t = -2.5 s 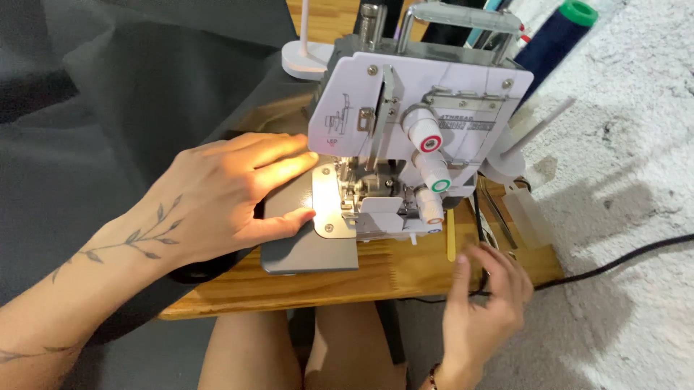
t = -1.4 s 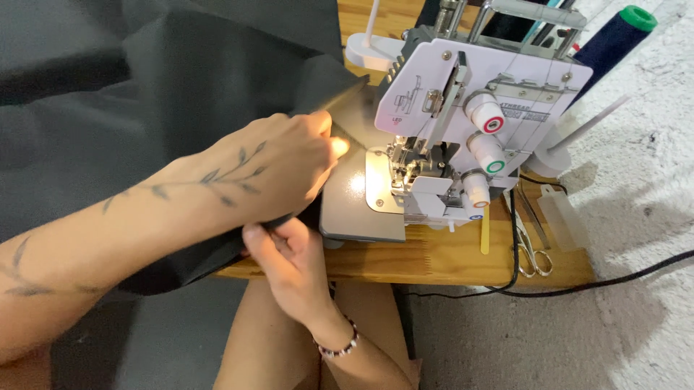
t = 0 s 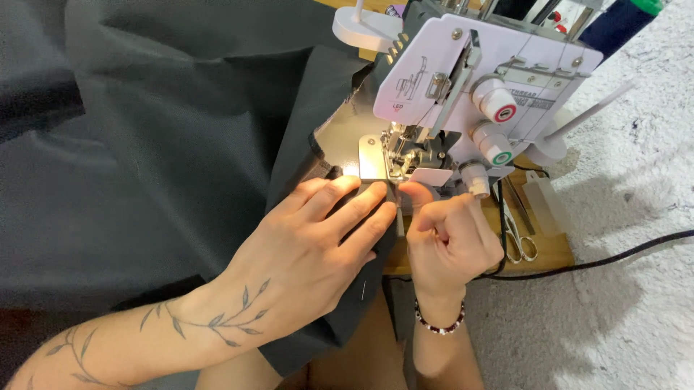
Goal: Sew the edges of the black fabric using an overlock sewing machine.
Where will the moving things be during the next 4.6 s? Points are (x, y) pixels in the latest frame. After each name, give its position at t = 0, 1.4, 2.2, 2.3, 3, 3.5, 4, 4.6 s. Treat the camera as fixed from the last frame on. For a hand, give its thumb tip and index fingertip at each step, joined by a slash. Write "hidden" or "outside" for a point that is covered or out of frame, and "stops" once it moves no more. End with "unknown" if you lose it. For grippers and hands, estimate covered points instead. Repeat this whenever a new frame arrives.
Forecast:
black fabric: (173, 163) (213, 176) (227, 183) (229, 183) (241, 180) (242, 179) (239, 173) (246, 171)
silver sewing pin: (363, 290) (363, 290) (363, 290) (363, 290) (363, 290) (374, 252) (385, 212) (381, 208)
left hand: (372, 242)/(393, 204) (389, 237)/(391, 193) (400, 228)/(393, 177) (401, 226)/(392, 174) (401, 261)/(396, 218) (419, 312)/(404, 227) (374, 202)/(385, 169) (375, 210)/(386, 174)
right hand: (427, 184)/(423, 232) (370, 302)/(352, 267) (389, 306)/(381, 308) (396, 303)/(384, 303) (407, 285)/(391, 264) (419, 279)/(402, 256) (403, 211)/(415, 206) (401, 214)/(405, 215)

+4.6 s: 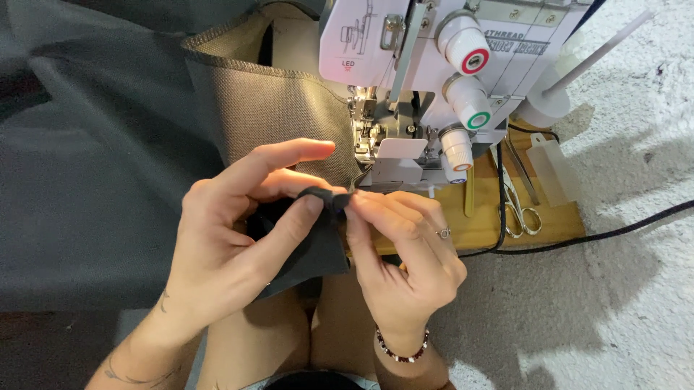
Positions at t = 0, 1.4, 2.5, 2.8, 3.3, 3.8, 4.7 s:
black fabric: (141, 163) (202, 178) (42, 131) (22, 246) (23, 303) (57, 325) (184, 314)
silver sewing pin: (352, 190) (607, 116) hidden hidden hidden hidden hidden
left hand: (317, 198)/(329, 153) (360, 348)/(360, 296) (201, 185)/(189, 167) (245, 193)/(197, 143) (226, 141)/(205, 155) (226, 139)/(211, 165) unknown
right hand: (356, 200)/(358, 202) (602, 115)/(611, 120) (416, 259)/(407, 244) (274, 324)/(319, 281) (313, 339)/(313, 341) outside outside/(366, 363)

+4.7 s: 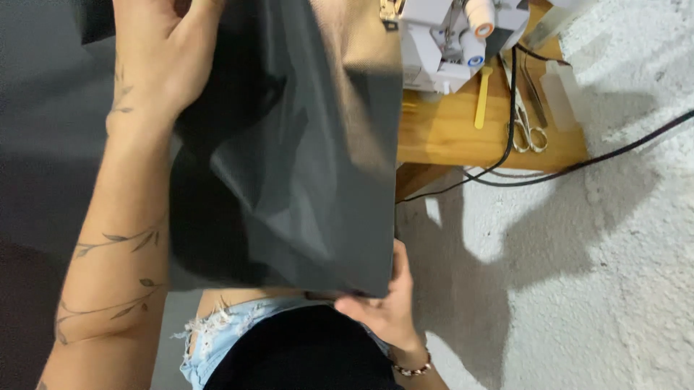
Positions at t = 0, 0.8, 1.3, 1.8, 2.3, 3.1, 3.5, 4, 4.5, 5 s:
black fabric: (206, 163) (102, 300) outside (28, 364) (77, 279) (126, 180) (113, 169) (122, 148) (115, 143) (220, 158)
right hand: (343, 296)/(372, 239) (329, 319)/(354, 334) outside outside (370, 328)/(348, 288) (373, 212)/(346, 169) (375, 203)/(355, 223) (376, 209)/(370, 234) (373, 210)/(343, 183) (362, 210)/(339, 170)

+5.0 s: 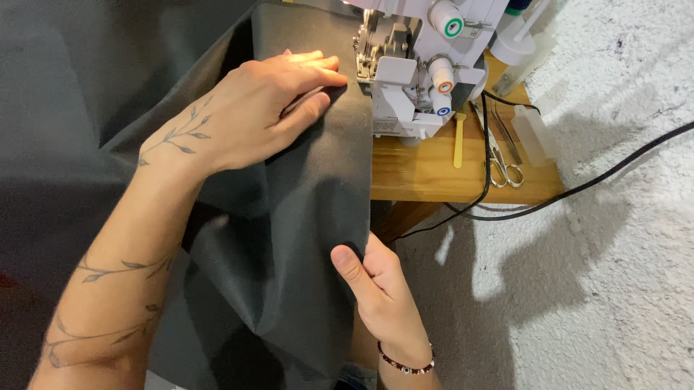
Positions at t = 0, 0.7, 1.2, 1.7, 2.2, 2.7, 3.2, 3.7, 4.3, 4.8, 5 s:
black fabric: (211, 206) (211, 191) (206, 192) (205, 190) (199, 118) (130, 200) (109, 265) (112, 229) (105, 202) (113, 177) (120, 171)
left hand: (326, 99)/(344, 82) (332, 126)/(345, 54) (331, 103)/(343, 36) (332, 87)/(341, 24) (305, 171)/(283, 94) (276, 180)/(283, 131) (277, 171)/(288, 135) (269, 150)/(283, 114) (274, 117)/(286, 88) (279, 93)/(287, 64) (281, 87)/(289, 59)
right hand: (341, 248)/(322, 212) (341, 242)/(319, 222) (342, 235)/(320, 210) (347, 231)/(325, 204) (346, 279)/(352, 308) (338, 284)/(363, 312) (354, 276)/(353, 301) (355, 265)/(332, 251) (353, 235)/(342, 228) (355, 210)/(362, 223) (358, 201)/(372, 223)

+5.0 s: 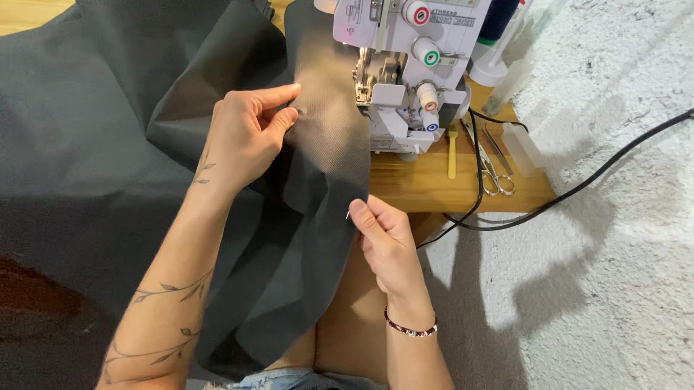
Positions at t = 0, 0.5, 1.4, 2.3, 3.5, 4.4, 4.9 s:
black fabric: (163, 179) (173, 167) (215, 197) (218, 164) (214, 140) (214, 102) (214, 94)
left hand: (290, 111)/(297, 90) (295, 98)/(304, 76) (200, 122)/(230, 122) (332, 158)/(345, 133) (335, 131)/(344, 104) (338, 193)/(350, 106) (330, 89)/(332, 90)
right hand: (356, 203)/(370, 223) (359, 182)/(380, 212) (356, 216)/(363, 225) (341, 233)/(338, 238) (345, 205)/(336, 200) (359, 168)/(351, 154) (379, 107)/(381, 104)

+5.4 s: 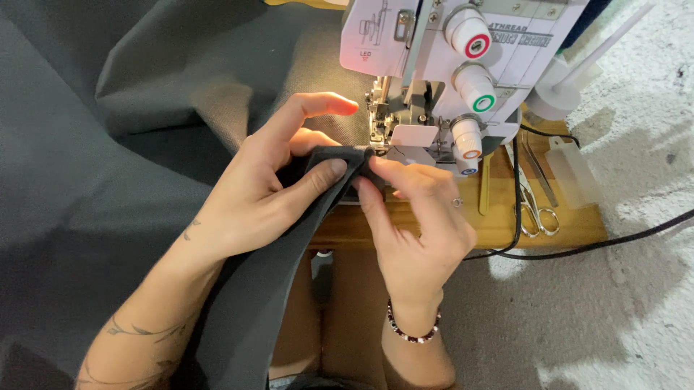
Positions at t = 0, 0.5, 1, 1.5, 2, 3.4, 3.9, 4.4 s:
black fabric: (157, 190) (189, 183) (191, 196) (179, 202) (180, 201) (221, 293) (194, 328) (191, 299)
left hand: (341, 160)/(353, 113) (363, 281)/(362, 212) (362, 291)/(363, 211) (350, 282)/(358, 210) (349, 249)/(359, 188) unknown
right hand: (368, 173)/(378, 166) (616, 145)/(609, 154) (614, 53)/(611, 50) (601, 106)/(603, 104) (422, 205)/(423, 203) (332, 339)/(329, 283) outside outside

